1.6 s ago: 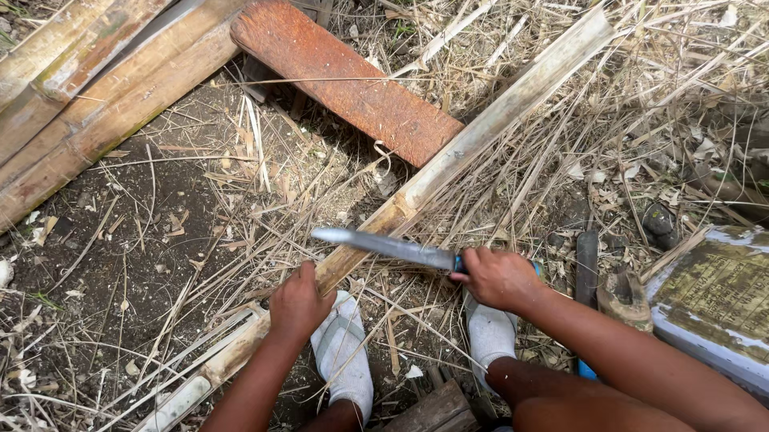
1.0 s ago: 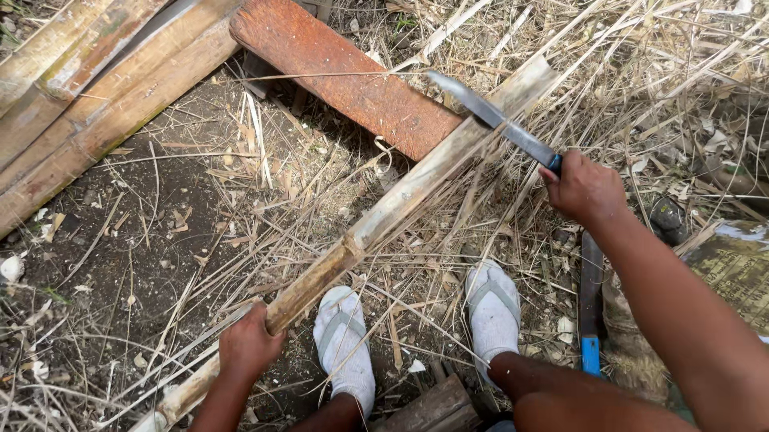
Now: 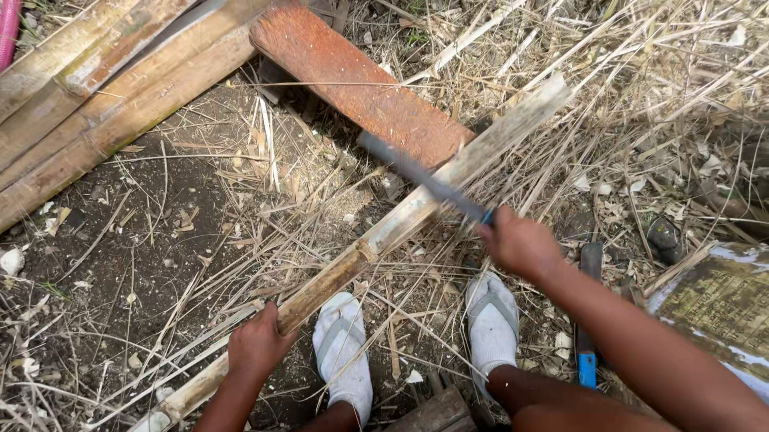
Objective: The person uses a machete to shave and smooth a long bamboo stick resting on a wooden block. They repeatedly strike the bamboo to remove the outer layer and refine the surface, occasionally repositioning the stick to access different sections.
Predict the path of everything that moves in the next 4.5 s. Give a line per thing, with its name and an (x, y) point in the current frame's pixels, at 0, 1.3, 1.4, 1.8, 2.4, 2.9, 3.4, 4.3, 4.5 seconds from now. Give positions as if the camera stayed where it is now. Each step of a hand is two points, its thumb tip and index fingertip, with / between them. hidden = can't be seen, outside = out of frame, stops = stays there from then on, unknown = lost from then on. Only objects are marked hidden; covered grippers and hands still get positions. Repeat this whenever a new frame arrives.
machete with black and blue handle: (447, 194) (462, 165) (554, 113) (400, 254) (453, 217) (594, 106) (427, 214) (506, 182) (535, 164)
greenish-brown bamboo strip: (364, 250) (348, 243) (339, 253) (352, 242) (353, 237) (358, 241) (364, 232) stops
left hand: (292, 331)/(275, 326) (299, 302)/(283, 287) (285, 316)/(271, 306) (313, 289)/(298, 292) (295, 307)/(282, 284) (307, 302)/(295, 281) (335, 269)/(317, 277) (313, 304)/(292, 281) (264, 336)/(249, 323)
right hand: (475, 229)/(501, 233) (493, 201)/(518, 202) (562, 156)/(584, 166) (439, 276)/(461, 261) (484, 250)/(503, 254) (602, 149)/(630, 158) (458, 241)/(488, 234) (524, 217)/(541, 207) (548, 191)/(539, 202)

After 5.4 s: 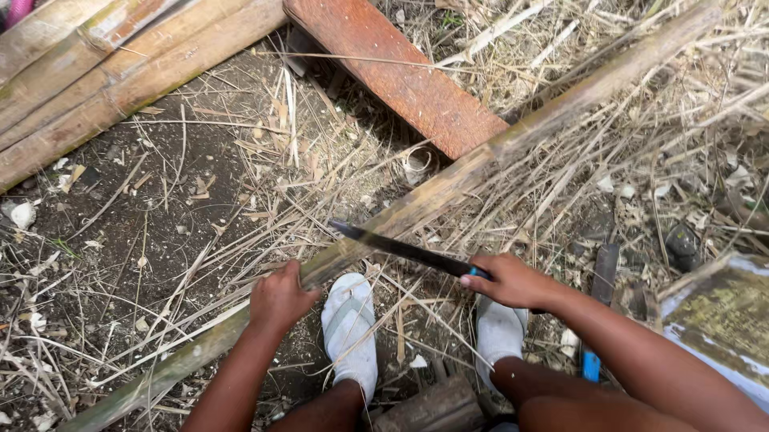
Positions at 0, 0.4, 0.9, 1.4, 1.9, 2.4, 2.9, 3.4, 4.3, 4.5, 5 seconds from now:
machete with black and blue handle: (430, 258) (453, 234) (564, 173) (520, 197) (597, 167) (464, 215) (495, 200) (563, 164) (472, 215) (561, 168) (537, 186)
greenish-brown bamboo strip: (396, 217) (399, 215) (387, 219) (384, 218) (390, 224) (388, 221) (404, 214) (394, 210) (396, 211) (394, 214) (375, 218)
left hand: (311, 288)/(297, 273) (309, 294)/(297, 279) (300, 302)/(291, 286) (275, 323)/(263, 289) (291, 304)/(272, 283) (323, 279)/(301, 267) (311, 292)/(293, 268) (286, 303)/(266, 291) (287, 306)/(283, 281) (284, 307)/(283, 291) (268, 315)/(249, 294)
right hand: (467, 282)/(479, 281) (495, 255)/(500, 263) (532, 217)/(530, 239) (526, 232)/(528, 243) (590, 186)/(585, 202) (501, 226)/(509, 242) (504, 229)/(510, 240) (548, 194)/(548, 212) (507, 239)/(519, 250) (537, 207)/(546, 225) (544, 223)/(549, 234)

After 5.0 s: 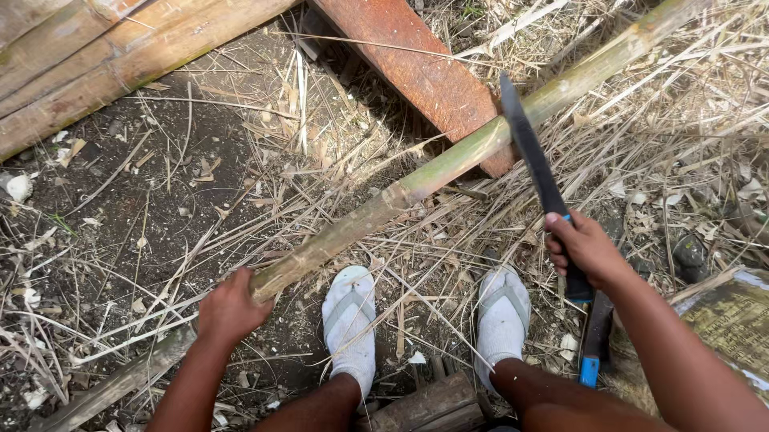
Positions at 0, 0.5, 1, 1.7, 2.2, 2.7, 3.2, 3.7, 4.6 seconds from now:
machete with black and blue handle: (544, 182) (562, 166) (536, 186) (520, 183) (524, 177) (555, 161) (524, 185) (459, 211) (556, 157)
greenish-brown bamboo strip: (379, 210) (395, 213) (395, 211) (401, 203) (408, 200) (399, 195) (393, 196) (405, 196) (426, 189)
left hand: (269, 305)/(250, 283) (313, 270)/(298, 260) (327, 266)/(311, 255) (330, 270)/(314, 258) (320, 282)/(309, 273) (333, 265)/(319, 247) (258, 298)/(243, 284) (277, 285)/(255, 291) (294, 284)/(284, 268)
right hand: (550, 219)/(555, 231) (556, 187)/(556, 206) (532, 205)/(538, 222) (544, 196)/(548, 211) (532, 207)/(539, 226) (550, 191)/(552, 209) (529, 223)/(536, 233) (482, 234)/(495, 247) (535, 196)/(540, 218)

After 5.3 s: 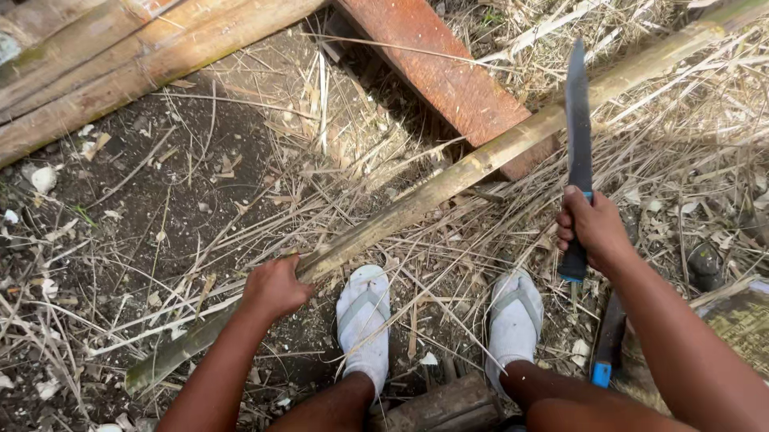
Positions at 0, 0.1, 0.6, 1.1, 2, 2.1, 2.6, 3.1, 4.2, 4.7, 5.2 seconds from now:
machete with black and blue handle: (579, 162) (510, 196) (506, 210) (537, 202) (508, 187) (511, 180) (447, 226) (498, 195) (614, 201) (607, 189) (639, 88)
greenish-brown bamboo strip: (439, 190) (443, 189) (451, 184) (489, 156) (494, 164) (488, 160) (496, 160) (487, 158) (538, 121) (545, 137) hidden
left hand: (305, 289)/(298, 279) (310, 287)/(302, 279) (328, 275)/(314, 247) (314, 270)/(303, 246) (309, 275)/(295, 266) (312, 274)/(298, 264) (323, 275)/(305, 265) (315, 290)/(305, 271) (305, 288)/(291, 275) (307, 277)/(282, 264) (457, 117)/(423, 28)
right hand: (549, 199)/(555, 219) (522, 220)/(530, 236) (512, 239)/(519, 251) (536, 233)/(543, 246) (509, 209)/(513, 228) (506, 207)/(510, 227) (463, 258)/(477, 272) (496, 225)/(502, 245) (579, 218)/(590, 227) (572, 234)/(582, 233) (608, 139)/(614, 139)

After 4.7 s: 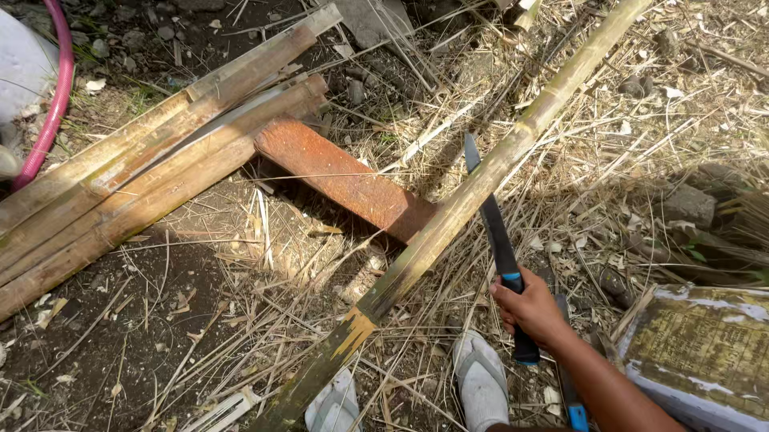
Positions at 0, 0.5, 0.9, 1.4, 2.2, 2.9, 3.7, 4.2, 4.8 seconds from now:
machete with black and blue handle: (501, 246) (490, 171) (468, 268) (460, 269) (437, 272) (622, 275) (566, 245) (640, 202) (518, 235)
bunch of thin bamboo shavings: (294, 330) (294, 330) (294, 330) (294, 330) (302, 359) (512, 247) outside outside hidden
handful of bamboo splinters: hidden hidden hidden hidden hidden (373, 377) (420, 295) (504, 228) hidden
left hand: (272, 398)/(246, 391) (357, 225)/(314, 174) (309, 345)/(296, 323) (260, 315)/(246, 298) (366, 389)/(356, 331) (544, 147)/(532, 141) (409, 346)/(376, 292) (461, 281)/(454, 264) (357, 276)/(343, 267)
right hand: (489, 289)/(498, 286) (484, 210)/(491, 209) (468, 301)/(476, 300) (462, 307)/(470, 303) (451, 317)/(460, 314) (600, 266)/(611, 268) (567, 268)/(569, 265) (643, 226)/(650, 233) (522, 283)/(525, 286)

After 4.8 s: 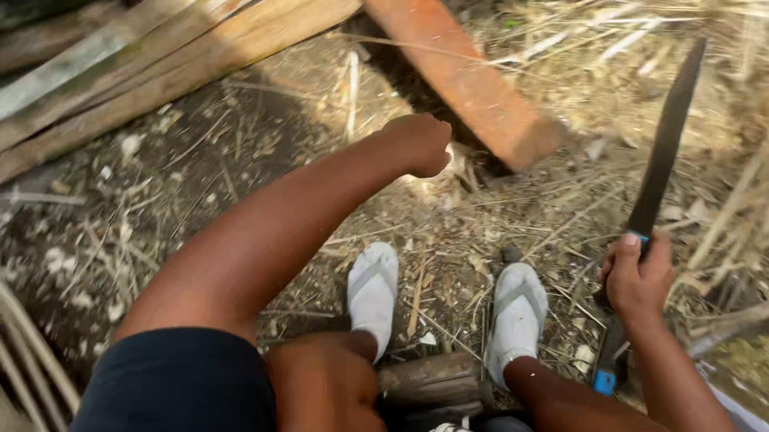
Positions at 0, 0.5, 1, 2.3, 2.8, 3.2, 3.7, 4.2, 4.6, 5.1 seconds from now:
machete with black and blue handle: (656, 180) (551, 164) (527, 177) (525, 159) (535, 152) (651, 142) (665, 147) (643, 149) (561, 144) (394, 150)
split bamboo slat with pale inner face: (192, 22) (192, 22) outside (383, 55) outside (498, 84) (595, 52) (524, 73) (551, 14) outside
left hand: (442, 160)/(432, 147) (323, 168)/(321, 161) (250, 6)/outside (312, 164)/(289, 89) (507, 143)/(511, 27) (366, 142)/(358, 109) (414, 180)/(396, 101) (381, 172)/(371, 137) (372, 143)/(364, 116) (414, 83)/(410, 45)
right hand: (628, 236)/(630, 241) (557, 201)/(572, 210) (542, 213)/(547, 209) (529, 194)/(541, 193) (534, 192)/(545, 197) (638, 169)/(653, 177) (646, 172)/(652, 182) (620, 174)/(628, 183) (570, 197)/(581, 190) (396, 168)/(392, 177)

